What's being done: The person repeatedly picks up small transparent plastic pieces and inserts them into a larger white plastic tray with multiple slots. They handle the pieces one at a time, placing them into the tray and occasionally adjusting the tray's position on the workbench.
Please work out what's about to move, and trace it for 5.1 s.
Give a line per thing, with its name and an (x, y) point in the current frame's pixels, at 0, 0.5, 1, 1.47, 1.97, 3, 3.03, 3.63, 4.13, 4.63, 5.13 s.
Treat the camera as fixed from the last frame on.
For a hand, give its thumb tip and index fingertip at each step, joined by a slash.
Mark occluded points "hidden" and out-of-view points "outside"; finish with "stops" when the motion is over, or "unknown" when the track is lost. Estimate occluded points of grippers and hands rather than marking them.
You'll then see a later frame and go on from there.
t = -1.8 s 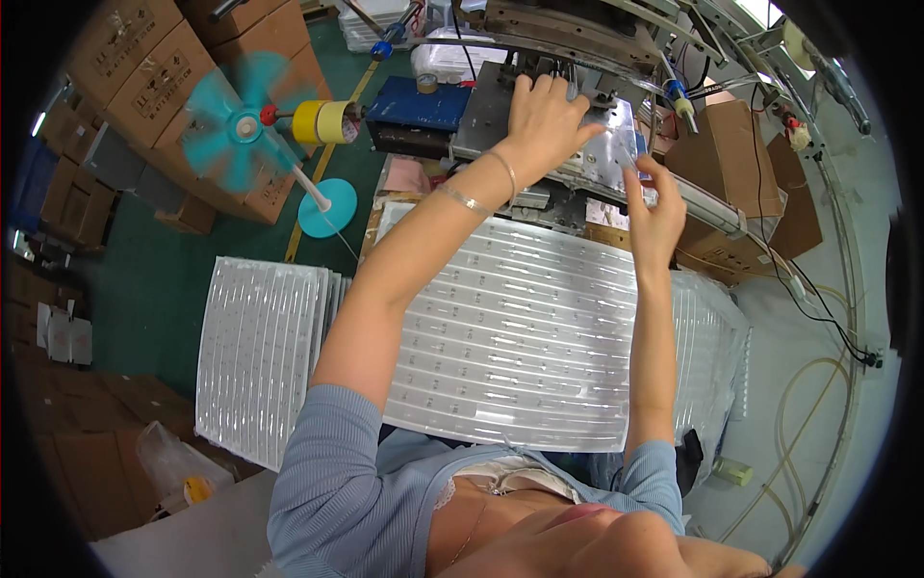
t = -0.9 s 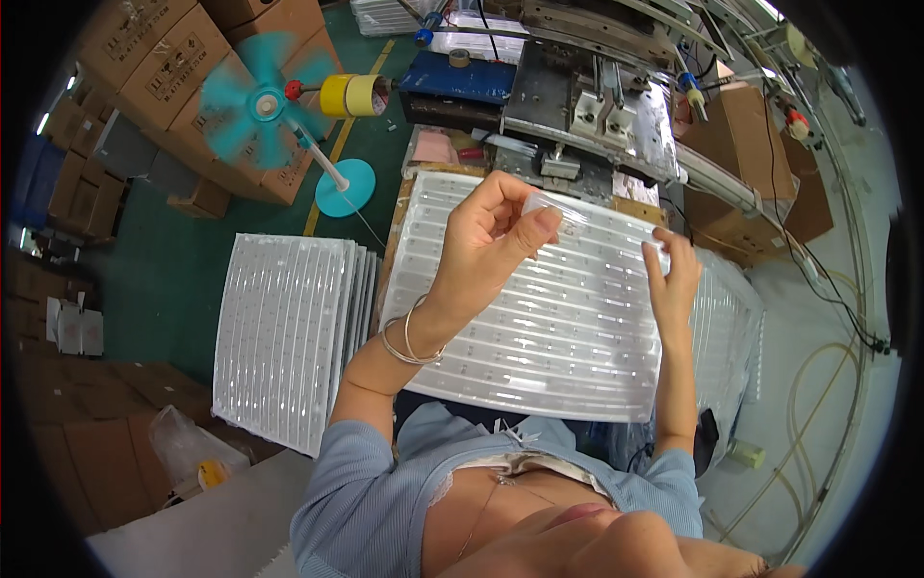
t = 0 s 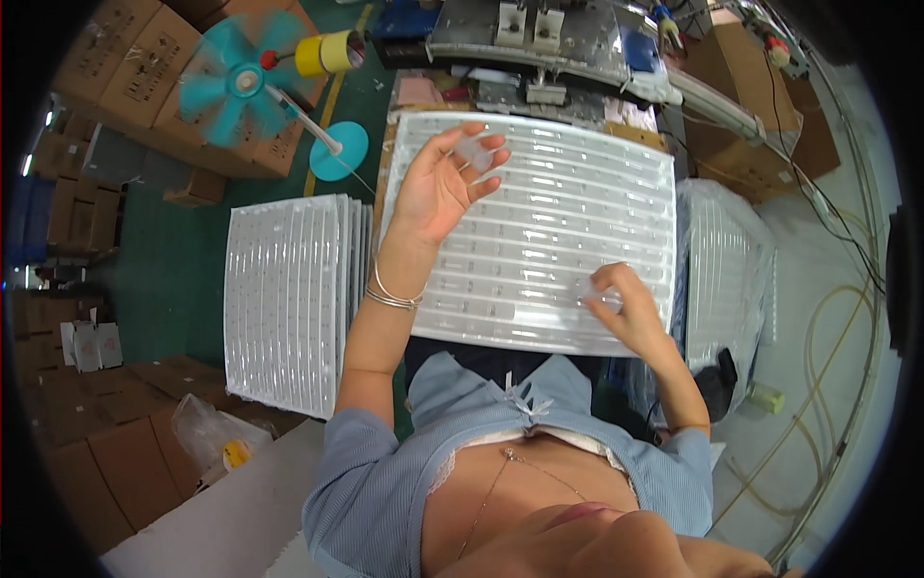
small clear plastic tube: (474, 153) (466, 173) (460, 192) (453, 210) hidden hidden hidden hidden hidden hidden hidden
small clear plastic tube: outside outside (544, 66) (479, 162) hidden hidden hidden hidden hidden hidden hidden
small clear plastic tube: (589, 292) (659, 99) outside hidden hidden outside outside (521, 139) (492, 216) (500, 219) hidden
small clear plastic tube: hidden hidden hidden hidden (599, 322) (684, 116) (679, 103) outside outside outside outside
small clear plastic tube: hidden hidden hidden hidden hidden hidden hidden hidden (630, 309) (673, 243) (646, 137)
left hand: (454, 135)/(479, 133) (588, 29)/(571, 0) (542, 115)/(544, 88) (462, 177)/(478, 163) (527, 326)/(536, 315) (590, 48)/(577, 16) (592, 35)/(577, 6) (528, 155)/(528, 132) (469, 196)/(497, 197) (496, 205)/(514, 195) (518, 94)/(522, 69)
right hand: (593, 294)/(602, 284) (666, 116)/(666, 106) (583, 7)/(593, 4) (657, 139)/(672, 127) (604, 325)/(607, 312) (691, 143)/(691, 132) (684, 128)/(685, 117) (585, 11)/outside (624, 308)/(629, 290) (666, 248)/(674, 246) (652, 147)/(656, 136)

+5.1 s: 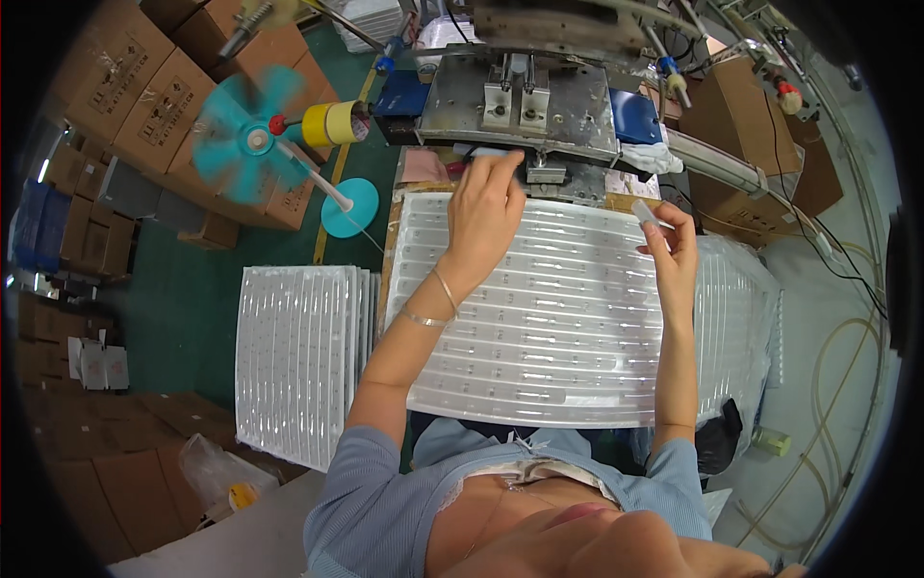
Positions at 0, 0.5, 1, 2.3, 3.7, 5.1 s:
small clear plastic tube: (518, 71) (580, 95) (531, 307) hidden hidden hidden
small clear plastic tube: (644, 214) (610, 93) hidden hidden (536, 322) hidden
small clear plastic tube: hidden hidden hidden (710, 304) (578, 70) hidden
left hand: (516, 182)/(520, 155) (585, 119)/(574, 100) (523, 300)/(534, 289) (604, 406)/(618, 395) (539, 337)/(540, 312) (414, 374)/(410, 371)
right hand: (649, 225)/(654, 211) (601, 98)/(613, 90) (633, 143)/(659, 118) (716, 300)/(715, 290) (638, 146)/(656, 129) (678, 300)/(679, 283)

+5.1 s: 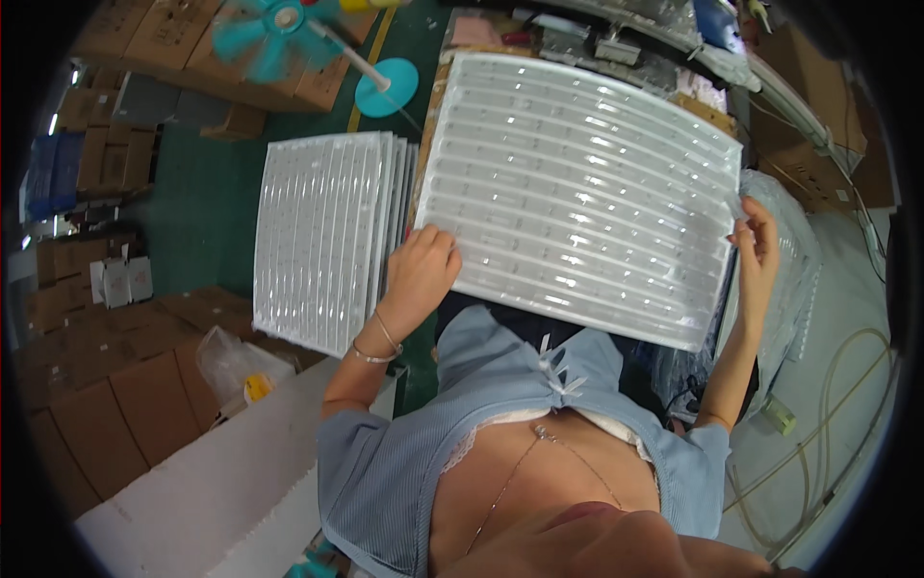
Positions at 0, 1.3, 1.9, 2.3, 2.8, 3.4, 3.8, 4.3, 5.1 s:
small clear plastic tube: (736, 207) outside outside hidden hidden hidden hidden hidden (594, 19)
small clear plastic tube: hidden hidden hidden hidden (469, 266) (647, 220) (662, 200) (716, 132) outside
left hand: (451, 246)/(446, 244) (424, 209)/(421, 189) (450, 264)/(451, 246) (448, 268)/(453, 244) (443, 254)/(442, 234) (460, 265)/(467, 247) (436, 255)/(448, 236) (533, 107)/(540, 73) (593, 41)/(584, 5)
right hand: (741, 222)/(744, 206) outside outside (657, 178)/(666, 161) (476, 283)/(475, 272) (640, 233)/(647, 226) (679, 220)/(685, 211) (708, 172)/(713, 157) outside

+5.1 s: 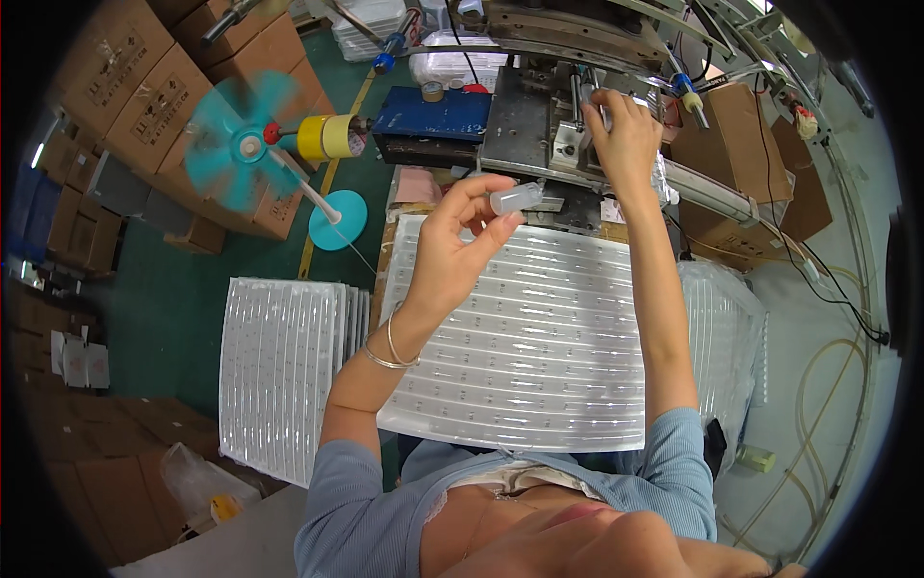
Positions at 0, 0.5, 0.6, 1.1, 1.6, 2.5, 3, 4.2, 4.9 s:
small clear plastic tube: (515, 198) (505, 313) (492, 352) (483, 396) (506, 393) hidden hidden (430, 261) hidden
small clear plastic tube: (592, 101) (575, 129) (575, 129) hidden hidden (590, 86) (464, 233) (456, 270) (511, 220)
small clear plastic tube: hidden hidden hidden hidden hidden (653, 158) (589, 105) hidden (540, 90)
small clear plastic tube: hidden hidden hidden hidden hidden hidden hidden (491, 431) (539, 350)
left hand: (514, 222)/(507, 184) (497, 330)/(486, 301) (475, 356)/(467, 342) (473, 410)/(464, 387) (480, 413)/(484, 409) (601, 131)/(591, 113) (480, 236)/(474, 219) (444, 235)/(461, 221) (518, 202)/(517, 174)
right hand: (588, 110)/(599, 101) (612, 294)/(624, 280) (588, 339)/(596, 326) (495, 420)/(495, 408) (468, 437)/(463, 425) (643, 168)/(654, 158) (586, 102)/(600, 97) (495, 443)/(489, 425) (540, 359)/(542, 346)

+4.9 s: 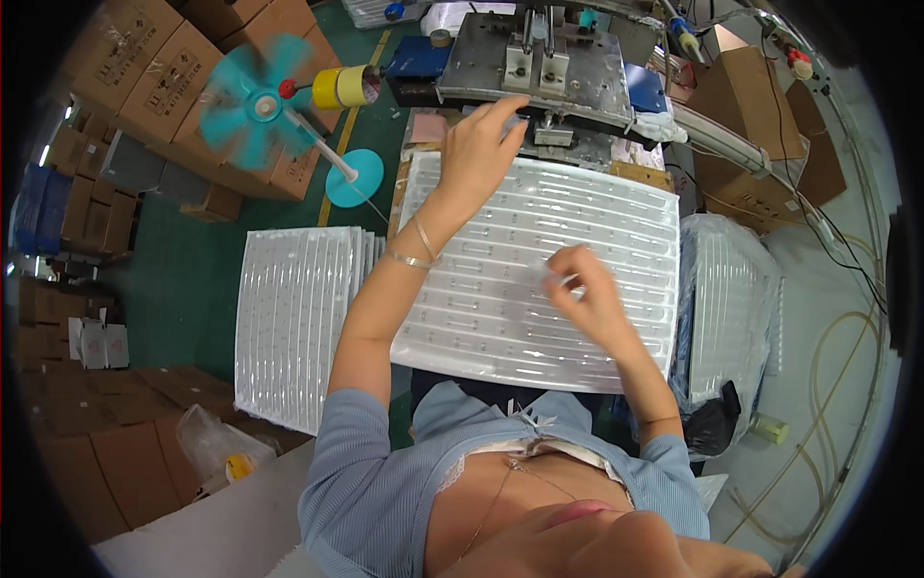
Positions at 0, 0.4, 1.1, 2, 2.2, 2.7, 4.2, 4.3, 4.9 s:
small clear plastic tube: (539, 26) (588, 25) (391, 288) (416, 353) (432, 344) hidden hidden hidden hidden
small clear plastic tube: (550, 276) (647, 95) hidden hidden hidden hidden (537, 165) (527, 177) (420, 256)
small clear plastic tube: hidden hidden hidden (492, 364) (494, 367) (580, 304) (587, 35) (588, 35) hidden
left hand: (524, 129)/(522, 103) (589, 68)/(592, 60) (411, 301)/(401, 273) (418, 367)/(428, 344) (434, 368)/(445, 347) (456, 375)/(467, 356) (538, 171)/(543, 147) (528, 186)/(532, 162) (396, 252)/(423, 244)
right hand: (551, 286)/(552, 271) (646, 111)/(654, 98) (629, 120)/(652, 100) (513, 372)/(497, 363) (513, 377)/(496, 366) (579, 319)/(582, 305) (589, 47)/(596, 43) (590, 46)/(598, 42) (587, 295)/(594, 285)

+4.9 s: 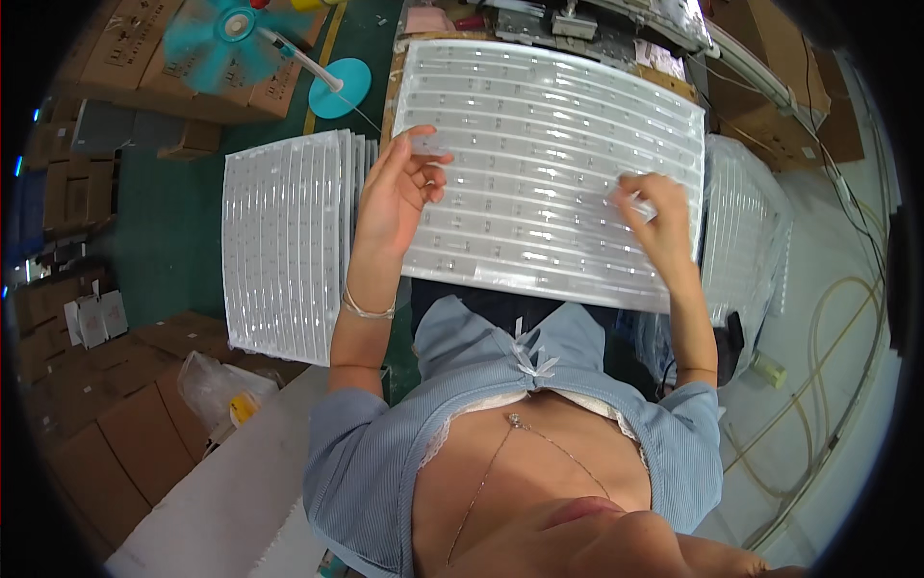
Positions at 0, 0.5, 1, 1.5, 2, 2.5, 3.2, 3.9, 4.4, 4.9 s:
small clear plastic tube: (429, 144) (434, 152) (434, 128) (432, 152) (431, 174) (430, 194) hidden hidden hidden hidden
small clear plastic tube: hidden hidden hidden outside (552, 71) (452, 160) (522, 239) hidden hidden hidden
small clear plastic tube: hidden (549, 273) (612, 175) (732, 50) outside hidden hidden outside (597, 63) (547, 256)
small clear plastic tube: hidden hidden hidden hidden hidden hidden (608, 252) (719, 105) outside hidden
left hand: (400, 140)/(432, 132) (405, 143)/(431, 119) (443, 128)/(452, 119) outside (556, 83)/(558, 61) (428, 149)/(461, 138) (514, 247)/(522, 224) outside (586, 81)/(596, 52) (538, 269)/(544, 248)
right hand: (618, 199)/(626, 188) (545, 284)/(547, 273) (591, 189)/(596, 166) (719, 72)/(727, 65) outside (661, 141)/(675, 123) (609, 262)/(618, 250) (722, 121)/(723, 104) outside (691, 83)/(702, 75)

